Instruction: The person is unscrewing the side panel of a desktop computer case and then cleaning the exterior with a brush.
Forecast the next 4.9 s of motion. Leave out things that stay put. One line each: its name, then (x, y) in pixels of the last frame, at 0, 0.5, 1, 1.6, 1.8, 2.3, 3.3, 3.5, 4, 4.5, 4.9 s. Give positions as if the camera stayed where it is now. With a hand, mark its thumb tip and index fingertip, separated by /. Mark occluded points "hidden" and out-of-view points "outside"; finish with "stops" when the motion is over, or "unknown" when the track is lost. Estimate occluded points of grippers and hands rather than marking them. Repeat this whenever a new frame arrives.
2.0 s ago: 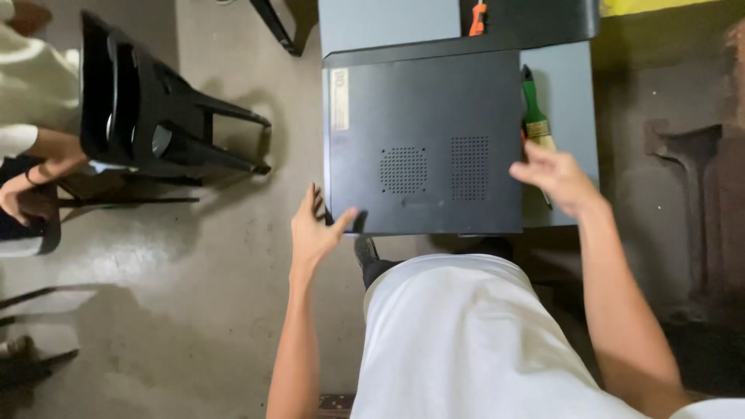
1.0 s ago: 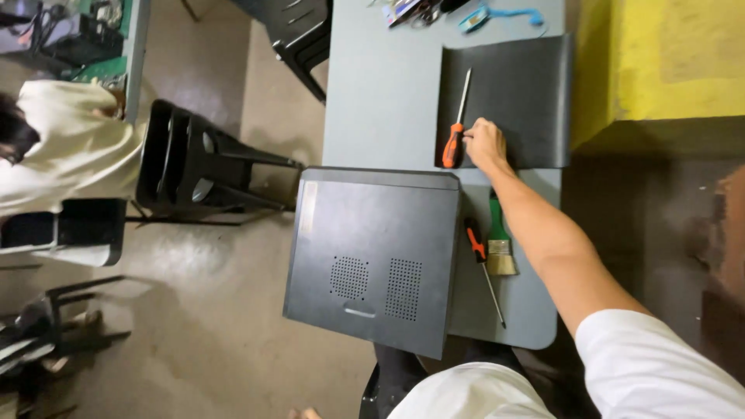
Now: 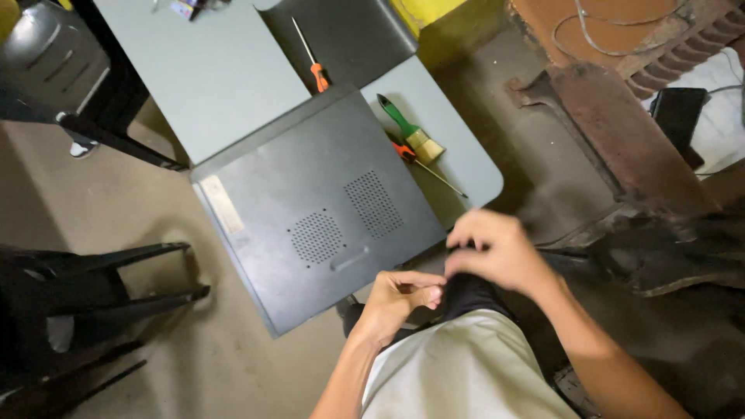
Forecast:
orange and black screwdriver: (424, 166) (416, 169) (553, 215) (566, 370) (563, 367) (506, 357) (461, 339) (461, 341) (465, 341) (459, 344) (466, 349)
small metal screw: hidden hidden hidden (477, 303) (473, 297) (445, 280) (411, 270) (411, 272) (413, 281) stops
left hand: (440, 293)/(441, 279) (483, 266)/(481, 262) (470, 265)/(472, 264) (468, 290)/(478, 291) (464, 286)/(471, 283) (442, 274)/(447, 263) (410, 266)/(418, 258) (410, 266)/(417, 258) (407, 274)/(422, 268) (423, 279)/(425, 275) (404, 295)/(404, 297)
right hand: (443, 264)/(449, 245) (453, 197)/(454, 196) (518, 249)/(521, 240) (498, 323)/(510, 328) (484, 318)/(498, 325) (459, 306)/(461, 315) (471, 361)/(457, 330) (470, 360)/(457, 330) (481, 346)/(458, 325) (465, 363)/(446, 330) (479, 360)/(456, 332)

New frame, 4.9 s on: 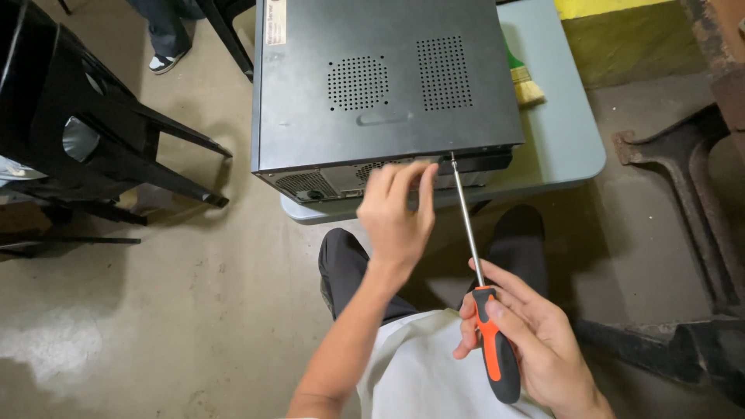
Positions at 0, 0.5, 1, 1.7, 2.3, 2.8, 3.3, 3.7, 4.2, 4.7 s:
orange and black screwdriver: (481, 283) (488, 273) (492, 283) (502, 272) (502, 266) (512, 257) (523, 255) (511, 267) stops
left hand: (428, 166)/(427, 167) (452, 152)/(446, 130) (439, 154)/(473, 145) (434, 152)/(466, 141) (442, 155)/(459, 148) (435, 147)/(445, 142) (436, 146)/(438, 146) (440, 143)/(438, 144) (441, 140)/(438, 140) (439, 139)/(439, 137)
right hand: (494, 307)/(474, 264) (480, 317)/(491, 284) (494, 342)/(511, 304) (521, 337)/(537, 322) (546, 320)/(536, 306) (530, 318)/(547, 293) (543, 314)/(573, 277) (537, 325)/(547, 297) (529, 320)/(543, 288) (530, 325)/(548, 291)

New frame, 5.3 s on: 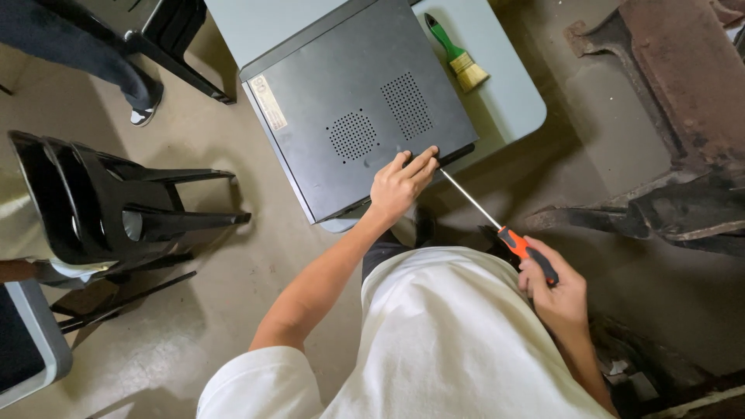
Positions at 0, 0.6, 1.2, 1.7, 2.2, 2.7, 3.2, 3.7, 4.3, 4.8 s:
orange and black screwdriver: (501, 228) (492, 234) (488, 230) (493, 225) (493, 230) (498, 228) (500, 225) (487, 221) (492, 217) (495, 217)
left hand: (433, 165)/(431, 163) (430, 161)/(436, 158) (427, 163)/(434, 157) (428, 165)/(435, 157) (441, 170)/(449, 154) (436, 165)/(447, 159) (430, 169)/(447, 159) (420, 164)/(439, 139) stops
right hand: (529, 260)/(529, 237) (499, 271)/(520, 248) (505, 268)/(517, 258) (531, 259)/(523, 262) (528, 255)/(513, 272) (536, 257)/(512, 276) (545, 244)/(519, 275) (536, 235)/(502, 244) (523, 247)/(523, 245) (558, 237)/(520, 251)

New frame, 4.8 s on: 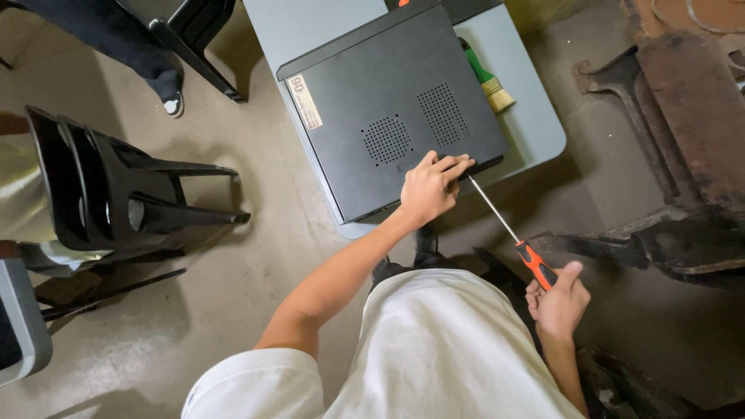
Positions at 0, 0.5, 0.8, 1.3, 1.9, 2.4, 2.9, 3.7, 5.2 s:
orange and black screwdriver: (517, 240) (523, 233) (517, 236) (514, 236) (513, 234) (509, 239) (508, 240) (504, 241) (501, 240)
dark gray desktop computer case: (391, 113) (390, 114) (387, 114) (388, 121) (387, 120) (385, 123) stops
right hand: (579, 264)/(539, 276) (588, 257)/(553, 261) (572, 261)/(542, 265) (572, 262)/(537, 261) (552, 263)/(558, 257) (546, 259)/(532, 259) (556, 268)/(527, 272) (528, 279)/(544, 273) (528, 273)/(539, 270)

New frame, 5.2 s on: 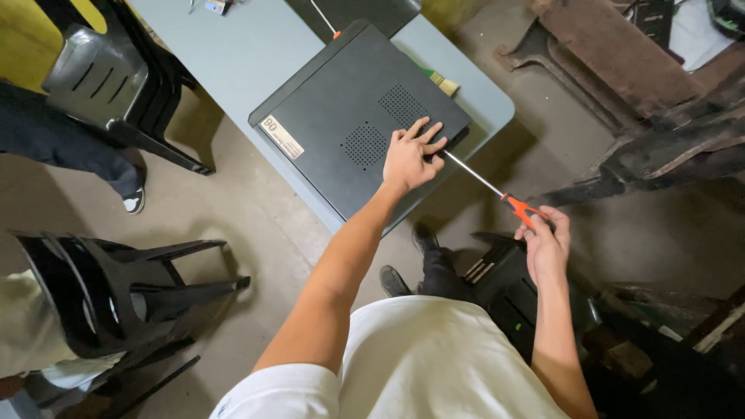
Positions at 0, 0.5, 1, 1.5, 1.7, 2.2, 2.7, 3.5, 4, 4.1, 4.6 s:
right hand: (536, 213)/(543, 207) (544, 210)/(538, 209) (548, 208)/(520, 228) (538, 208)/(523, 215) (532, 210)/(523, 215) (543, 215)/(512, 231) (523, 218)/(532, 210) (528, 208)/(529, 203) (538, 194)/(521, 215) (533, 195)/(534, 195) (531, 198)/(523, 215)

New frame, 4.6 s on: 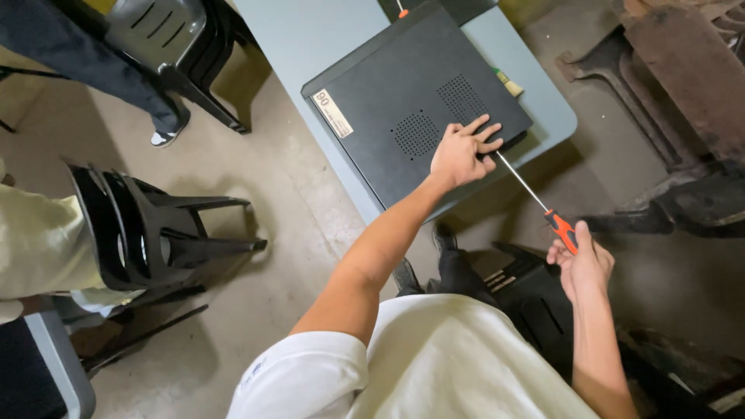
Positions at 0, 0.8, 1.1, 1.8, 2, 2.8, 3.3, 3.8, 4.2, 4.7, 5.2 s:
orange and black screwdriver: (545, 208) (537, 211) (545, 209) (556, 195) (558, 192) (552, 191) (561, 188) (563, 188) (557, 189) (556, 192) (601, 180)
left hand: (486, 157)/(501, 145) (427, 54)/(378, 41) (422, 50)/(374, 46) (420, 52)/(373, 44) (420, 52)/(373, 42) (516, 128)/(514, 95) (523, 129)/(516, 93) (532, 119)/(521, 92) (533, 118)/(522, 88) (535, 118)/(523, 90) (530, 121)/(515, 93)
right hand: (578, 223)/(564, 238) (546, 243)/(552, 227) (566, 219)/(537, 229) (574, 217)/(570, 219) (577, 215)/(577, 208) (574, 213)/(569, 206) (577, 210)/(589, 204) (580, 201)/(592, 201) (571, 203)/(580, 204) (569, 216)/(571, 206) (631, 204)/(612, 204)

